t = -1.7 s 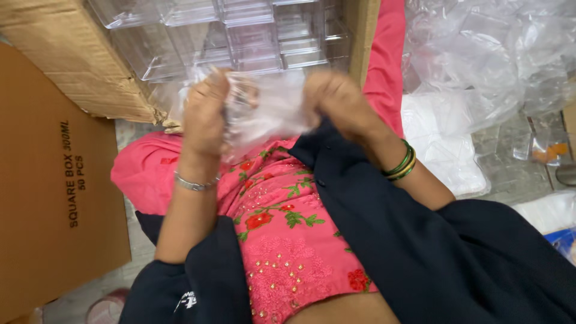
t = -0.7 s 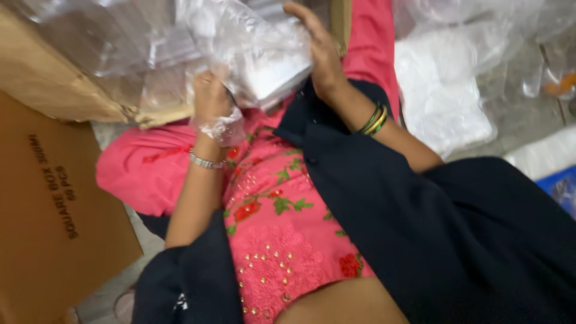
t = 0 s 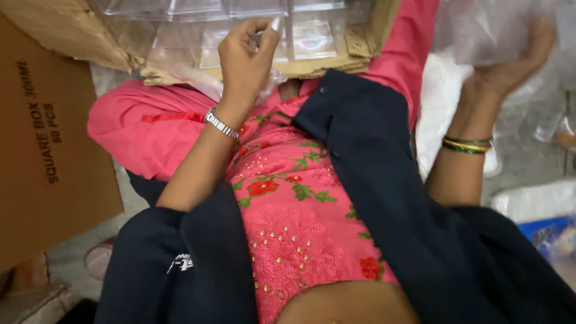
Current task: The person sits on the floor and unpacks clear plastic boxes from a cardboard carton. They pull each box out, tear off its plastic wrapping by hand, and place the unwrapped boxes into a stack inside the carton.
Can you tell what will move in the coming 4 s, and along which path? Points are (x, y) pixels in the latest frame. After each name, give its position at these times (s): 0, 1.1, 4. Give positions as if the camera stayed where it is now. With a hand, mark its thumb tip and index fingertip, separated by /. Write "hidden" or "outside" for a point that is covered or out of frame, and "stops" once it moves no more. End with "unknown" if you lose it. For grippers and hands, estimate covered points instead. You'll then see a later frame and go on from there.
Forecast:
thin clear plastic bag: (205, 86) (265, 120) (297, 150)
left hand: (277, 32)/(275, 32) (261, 102)/(263, 95) (249, 110)/(251, 111)
right hand: (525, 28)/(523, 18) (296, 92)/(303, 81) (282, 145)/(282, 122)

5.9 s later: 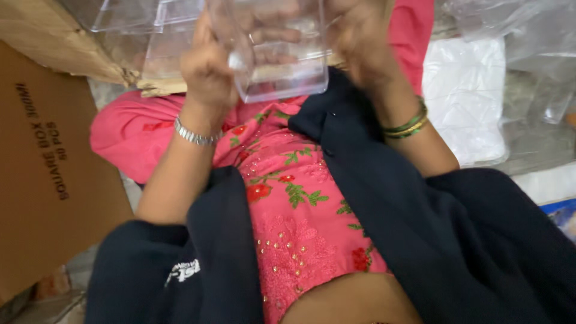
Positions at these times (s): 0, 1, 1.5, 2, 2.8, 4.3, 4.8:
clear plastic box: (275, 50) (249, 74) (264, 64) stops
bunch of white plastic bags: hidden hidden hidden hidden (454, 91) (466, 92) (460, 98)
left hand: (241, 59)/outside (234, 63)/(207, 45) (209, 76)/(178, 51) (173, 79)/(150, 50) (188, 74)/(176, 49) (247, 81)/(245, 57) (242, 81)/(237, 60)

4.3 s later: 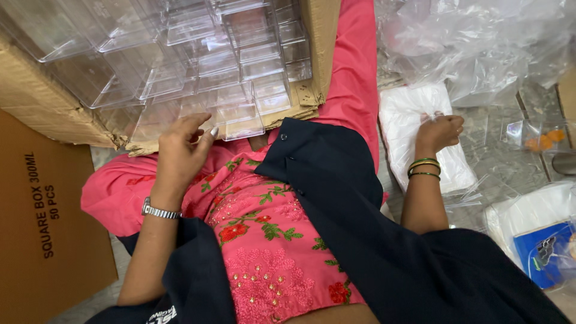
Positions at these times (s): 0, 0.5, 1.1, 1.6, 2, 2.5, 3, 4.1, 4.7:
bunch of white plastic bags: (421, 126) (417, 131) (418, 133) (416, 137) (389, 103) (213, 106) (168, 90) (207, 134) (218, 145)
left hand: (211, 131)/(208, 114) (207, 132)/(203, 116) (203, 131)/(201, 115) (194, 132)/(192, 115) (228, 125)/(230, 108) (194, 87)/(193, 70) (165, 109)/(167, 88) (209, 115)/(222, 124) (224, 138)/(224, 120)
right hand: (428, 114)/(436, 114) (420, 120)/(433, 118) (422, 122)/(434, 122) (440, 133)/(449, 136) (463, 81)/(477, 71) (237, 74)/(245, 54) (206, 74)/(194, 49) (214, 110)/(225, 117) (227, 91)/(232, 88)

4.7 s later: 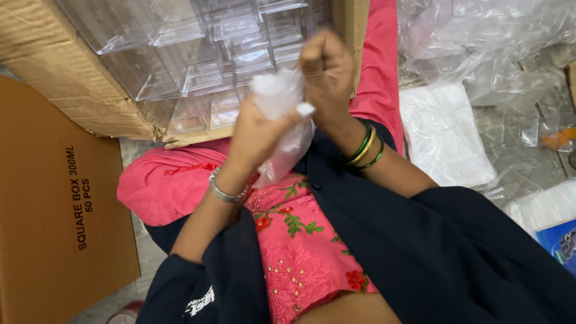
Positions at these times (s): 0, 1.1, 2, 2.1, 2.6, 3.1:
clear plastic box: hidden hidden hidden hidden (301, 135) (434, 64)
bunch of white plastic bags: (284, 121) (236, 128) (248, 119) (244, 114) (254, 114) (244, 132)
thin clear plastic bag: hidden (273, 135) (278, 130) (282, 131) (303, 139) (431, 66)
left hand: (295, 111)/(292, 96) (253, 107)/(240, 102) (257, 97)/(258, 103) (253, 98)/(257, 97) (269, 99)/(272, 101) (243, 106)/(234, 93)
right hand: (308, 58)/(302, 61) (282, 107)/(285, 100) (303, 84)/(304, 83) (307, 82)/(307, 82) (297, 128)/(287, 114) (472, 51)/(500, 51)

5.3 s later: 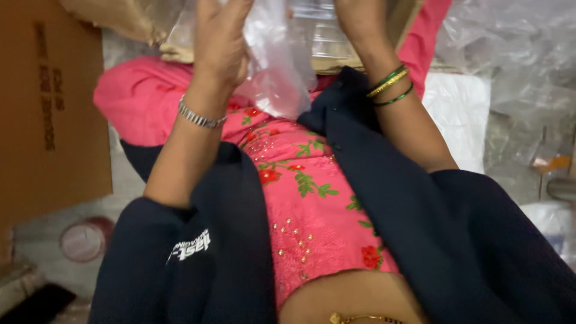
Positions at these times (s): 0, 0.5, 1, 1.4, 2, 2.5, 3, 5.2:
bunch of white plastic bags: (275, 67) (281, 67) (286, 67) (278, 66) (281, 62) (293, 71) (300, 35) (260, 87)
thin clear plastic bag: hidden hidden hidden (304, 33) (353, 5) outside (351, 91) hidden

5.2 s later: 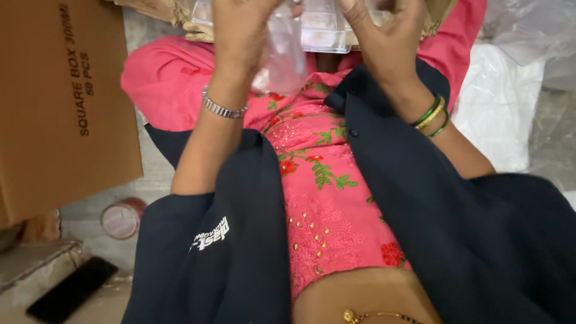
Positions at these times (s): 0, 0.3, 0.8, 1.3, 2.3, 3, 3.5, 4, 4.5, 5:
bunch of white plastic bags: (281, 54) (303, 59) (270, 50) (269, 56) (248, 37) (188, 42) (218, 31) (217, 44) (226, 43) (325, 48)
clear plastic box: (322, 27) (322, 27) hidden hidden (346, 98) hidden hidden hidden hidden hidden
thin clear plastic bag: hidden (317, 15) (314, 34) (339, 19) (344, 103) hidden hidden hidden hidden hidden
clear plastic box: hidden hidden hidden hidden hidden hidden outside outside (341, 16) hidden
left hand: outside outside outside (292, 31)/(288, 32) (331, 18)/(324, 12) outside outside outside outside (337, 3)/outside
right hand: (340, 12)/(358, 1) outside outside/(345, 10) outside (356, 89)/(328, 72) outside outside outside (349, 25)/outside (351, 28)/(356, 19)

